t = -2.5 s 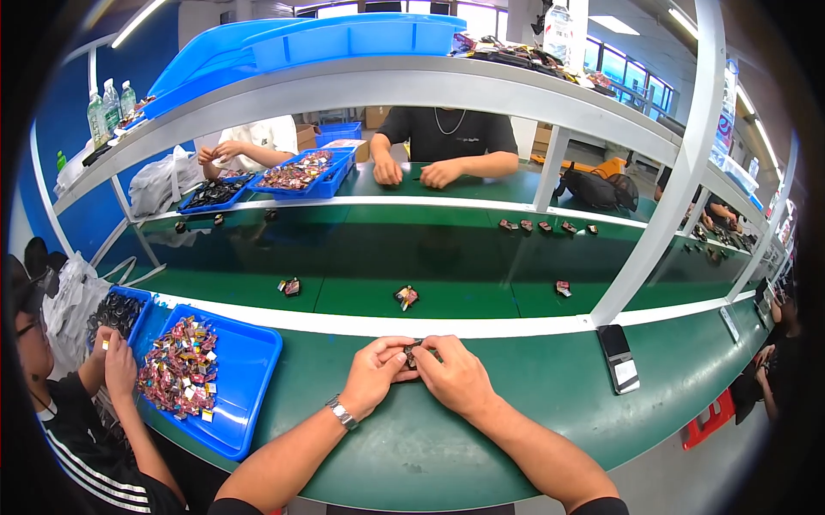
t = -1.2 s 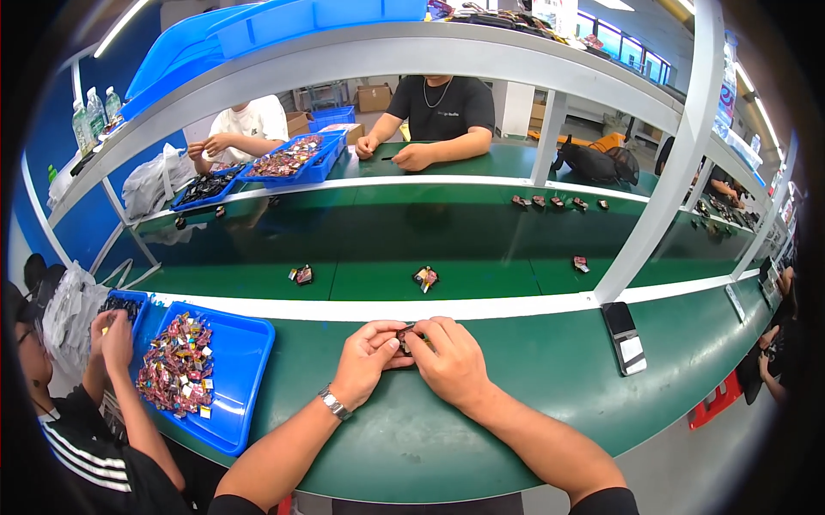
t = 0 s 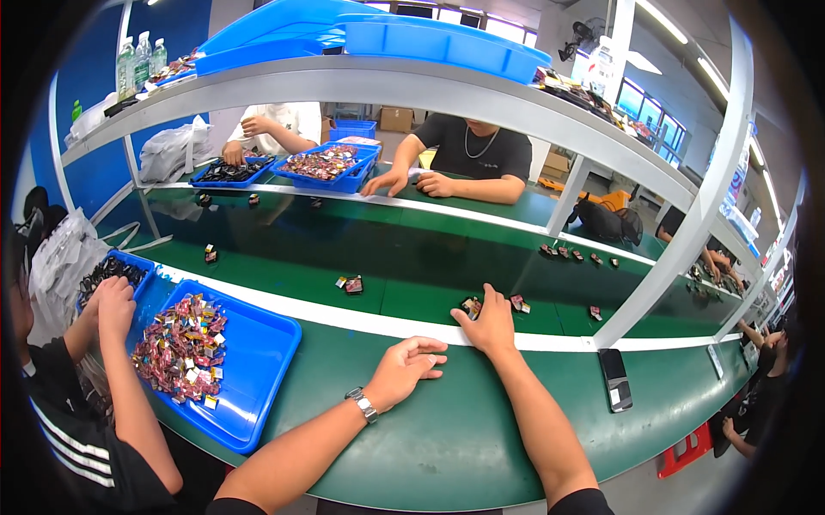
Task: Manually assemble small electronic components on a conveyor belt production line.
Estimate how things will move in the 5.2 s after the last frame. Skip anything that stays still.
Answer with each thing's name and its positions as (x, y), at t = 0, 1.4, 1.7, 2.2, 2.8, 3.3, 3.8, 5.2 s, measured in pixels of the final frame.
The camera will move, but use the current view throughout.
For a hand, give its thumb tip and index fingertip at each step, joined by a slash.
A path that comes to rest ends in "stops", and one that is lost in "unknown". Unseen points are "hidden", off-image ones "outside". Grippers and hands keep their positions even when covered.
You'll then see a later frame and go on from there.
small black electronic module with red board and wires: (472, 308) (453, 367) (454, 366) (460, 366) (475, 371) (478, 368) (481, 367) (485, 370)
left hand: (433, 357)/(441, 346) (433, 361)/(443, 351) (434, 365)/(441, 354) (433, 369)/(442, 353) (437, 378)/(448, 359) (431, 365)/(436, 355) (426, 362)/(431, 352) (422, 362)/(430, 352)
right hand: (460, 308)/(488, 287) (448, 378)/(449, 369) (450, 382)/(452, 374) (452, 378)/(452, 369) (450, 382)/(450, 375) (443, 382)/(443, 373) (437, 377)/(437, 370) (432, 375)/(429, 363)

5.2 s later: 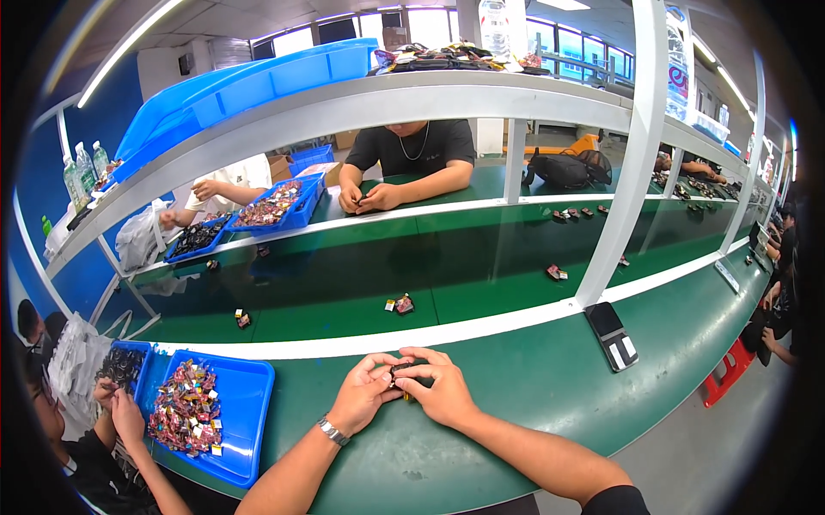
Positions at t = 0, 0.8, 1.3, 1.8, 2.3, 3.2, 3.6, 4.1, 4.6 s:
small black electronic module with red board and wires: (409, 376) (404, 377) (401, 377) (400, 372) (404, 376) (411, 376) (413, 379) (435, 303) (475, 293)
small black electronic module with red board and wires: (402, 305) (402, 305) (402, 305) (402, 305) (402, 305) (402, 305) (402, 305) (402, 305) (467, 295)
left hand: (389, 373)/(395, 361) (388, 374)/(394, 363) (387, 374)/(391, 363) (386, 370)/(389, 359) (393, 372)/(396, 360) (402, 375)/(404, 362) (405, 378)/(405, 363) (409, 375)/(406, 357) (415, 373)/(420, 364)
right hand: (403, 383)/(397, 372) (403, 385)/(396, 375) (400, 385)/(393, 373) (403, 382)/(396, 368) (408, 372)/(407, 366) (411, 374)/(412, 362) (414, 376)/(413, 363) (429, 293)/(437, 287) (494, 296)/(511, 273)

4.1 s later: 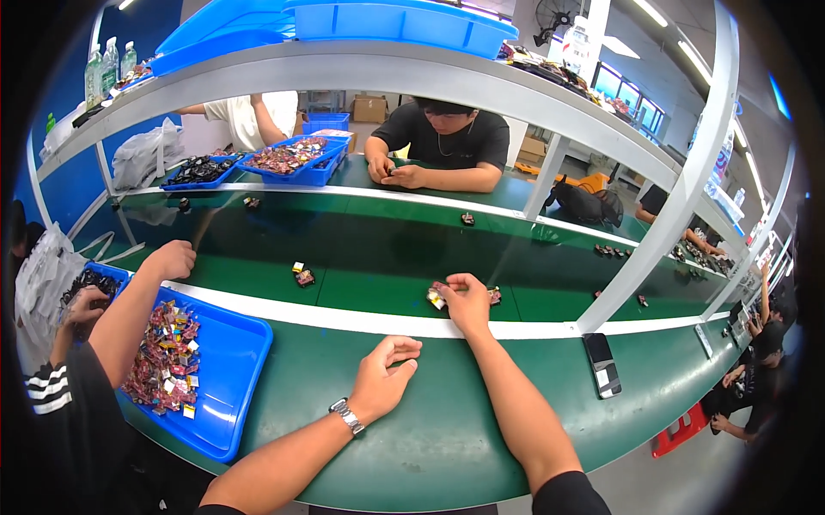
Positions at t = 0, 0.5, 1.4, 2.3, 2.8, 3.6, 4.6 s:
small black electronic module with red board and wires: (440, 296) (477, 295) stops
small black electronic module with red board and wires: (494, 296) (491, 297) (395, 372) (398, 369) (404, 367) (460, 366) (466, 354)
left hand: (413, 364)/(414, 344) (420, 362)/(427, 354) (413, 355)/(426, 347) (411, 361)/(423, 344) (412, 373)/(423, 343) (403, 359)/(412, 346) (406, 359)/(414, 345)
right hand: (441, 286)/(449, 282) (497, 303)/(517, 285) (436, 374)/(430, 328) (427, 376)/(426, 367) (423, 370)/(424, 361) stops

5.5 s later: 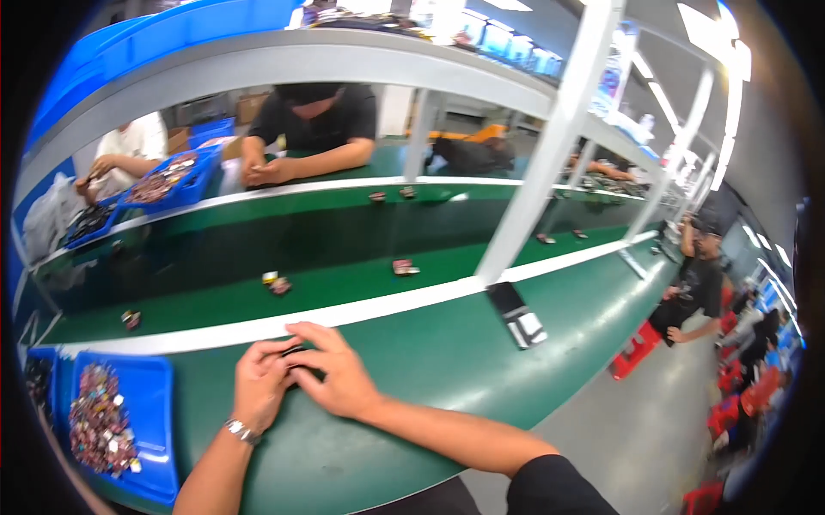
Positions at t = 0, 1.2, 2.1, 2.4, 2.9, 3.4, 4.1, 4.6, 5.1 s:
small black electronic module with red board and wires: (293, 357) (346, 347) (301, 354) (328, 356) (274, 366) (261, 363) (268, 360) (293, 338) (356, 316)
small black electronic module with red board and wires: (277, 283) (277, 283) (277, 283) (277, 283) (277, 283) (277, 283) (277, 283) (277, 283) (366, 265)
left hand: (287, 359)/(289, 346) (292, 356)/(291, 340) (289, 356)/(291, 343) (293, 352)/(295, 339) (306, 355)/(307, 341) (307, 361)/(307, 343) (307, 360)/(308, 339) (286, 349)/(281, 323) (316, 419)/(316, 410)
right hand: (298, 372)/(289, 358) (310, 367)/(306, 354) (303, 364)/(301, 355) (309, 362)/(307, 353) (321, 355)/(317, 340) (316, 359)/(311, 346) (317, 361)/(314, 348) (297, 336)/(296, 313) (344, 280)/(365, 253)

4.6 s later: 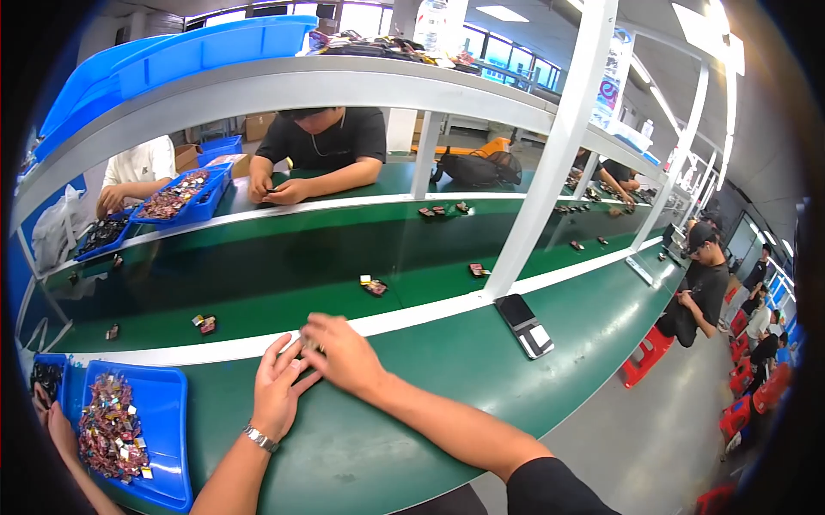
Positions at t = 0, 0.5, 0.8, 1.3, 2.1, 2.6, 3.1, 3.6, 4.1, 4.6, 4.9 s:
small black electronic module with red board and wires: (311, 345) (401, 289) stops
small black electronic module with red board and wires: (374, 286) (377, 280) (382, 278) (387, 276) (373, 294) (364, 320) (354, 330) (322, 375) (327, 368) (322, 370) (320, 373)
left hand: (298, 362)/(293, 337) (328, 429)/(328, 420) outside outside outside (446, 440)/(440, 430) (402, 406)/(404, 399) (312, 366)/(322, 349) (324, 370)/(330, 350) (315, 376)/(319, 355) (310, 378)/(315, 359)
right hand: (309, 349)/(307, 327) (353, 295)/(373, 268) (364, 296)/(383, 273) (377, 287)/(383, 275) (351, 302)/(366, 282) (364, 333)/(373, 305) (354, 341)/(362, 307) (341, 377)/(324, 352) (343, 370)/(337, 362) (336, 377)/(335, 372) (328, 381)/(325, 375)

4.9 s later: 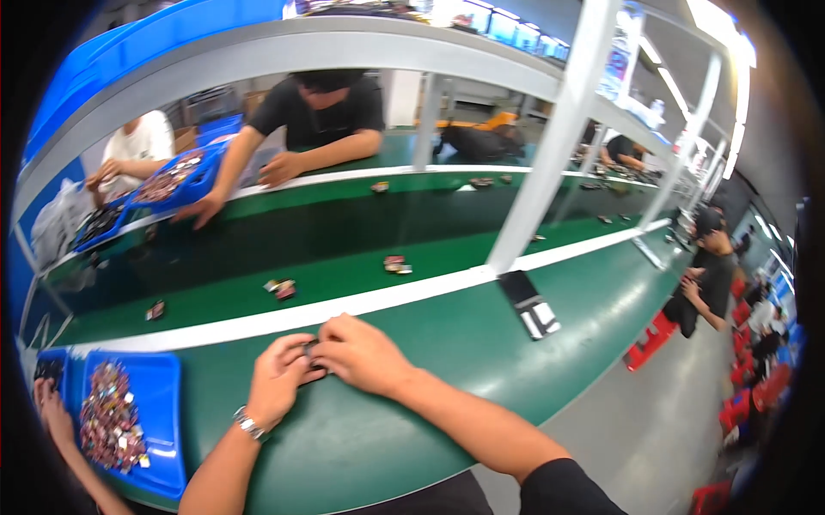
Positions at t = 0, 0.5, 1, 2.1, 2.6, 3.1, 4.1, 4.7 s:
right hand: (324, 361)/(320, 355) (326, 363)/(324, 353) (327, 362)/(324, 354) (324, 364)/(316, 352) (316, 365)/(308, 352) (316, 364)/(309, 356) (332, 348)/(330, 341) (323, 349)/(322, 340)

